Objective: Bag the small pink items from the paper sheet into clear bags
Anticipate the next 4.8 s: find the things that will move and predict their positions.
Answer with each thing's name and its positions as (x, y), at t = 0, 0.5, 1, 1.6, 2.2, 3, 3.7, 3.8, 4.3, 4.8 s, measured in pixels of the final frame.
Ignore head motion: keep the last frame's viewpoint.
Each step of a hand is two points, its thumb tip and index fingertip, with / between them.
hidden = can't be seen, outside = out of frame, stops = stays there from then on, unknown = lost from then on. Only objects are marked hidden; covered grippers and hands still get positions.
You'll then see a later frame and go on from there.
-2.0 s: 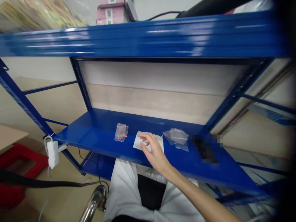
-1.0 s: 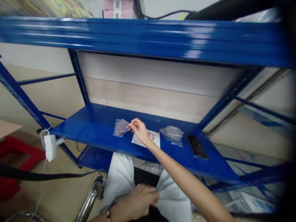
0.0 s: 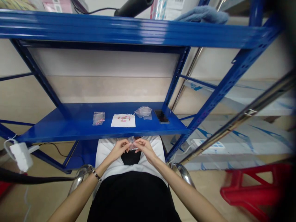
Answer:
small clear zip bag: (131, 144) (130, 142) (131, 144) (132, 145) (132, 150) (131, 145) (130, 146) stops
left hand: (132, 144)/(130, 148) (131, 141)/(129, 145) (132, 143)/(130, 146) (132, 145)/(131, 147) (134, 148)/(131, 151) (132, 143)/(132, 148) (132, 146)/(131, 150) (130, 148)/(130, 151) (131, 147)/(129, 151) (126, 149)/(126, 152)

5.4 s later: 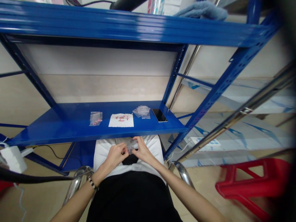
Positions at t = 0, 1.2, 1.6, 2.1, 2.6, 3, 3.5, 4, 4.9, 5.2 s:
small clear zip bag: (132, 147) (129, 114) (126, 112) (125, 111) (126, 110) (132, 107) (142, 108) stops
left hand: (125, 150)/(125, 153) (120, 133)/(124, 138) (121, 133)/(125, 137) (119, 130)/(124, 125) (122, 131)/(124, 124) (122, 135)/(124, 127) (125, 147)/(132, 138) (129, 158)/(140, 150) (124, 160)/(134, 148) (125, 158)/(134, 145)
right hand: (133, 150)/(133, 140) (131, 109)/(132, 111) (126, 108)/(125, 109) (124, 106)/(124, 108) (128, 104)/(128, 105) (136, 106)/(138, 106) (158, 113)/(163, 109) (158, 115)/(160, 113) (162, 115)/(160, 110) (164, 110)/(159, 113)

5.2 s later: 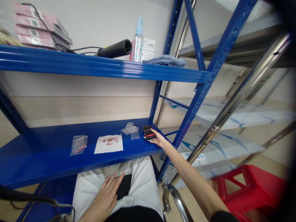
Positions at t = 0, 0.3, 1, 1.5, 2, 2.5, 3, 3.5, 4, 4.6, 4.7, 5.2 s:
small clear zip bag: (79, 144) (79, 144) (79, 144) (78, 142) (78, 136) (113, 167) (112, 179) (113, 174) (117, 188) (117, 193) (118, 188) (117, 183)
left hand: (112, 194)/(123, 175) (112, 205)/(126, 182) (112, 201)/(126, 187) (118, 192)/(121, 187) (112, 187)/(117, 178) (114, 177)/(116, 168) (113, 177)/(112, 182) (109, 170)/(108, 167) (120, 187)/(118, 189) (119, 187)/(120, 191) (119, 184)/(119, 189) (114, 187)/(113, 188)

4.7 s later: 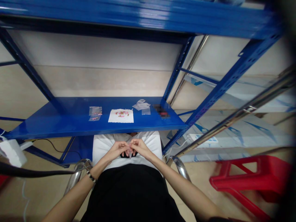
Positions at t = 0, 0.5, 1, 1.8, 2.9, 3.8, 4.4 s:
small clear zip bag: (129, 149) (129, 146) (133, 145) (130, 138) (115, 105) stops
left hand: (130, 147)/(130, 150) (126, 148)/(125, 149) (129, 146)/(128, 150) (126, 139)/(127, 142) (114, 106)/(112, 107) (116, 104)/(116, 107) (117, 105)/(116, 102)
right hand: (128, 145)/(129, 148) (135, 148)/(136, 149) (134, 146)/(132, 138) (135, 139)/(136, 126) (134, 115)/(133, 109) (133, 115)/(130, 114) (134, 114)/(130, 113)

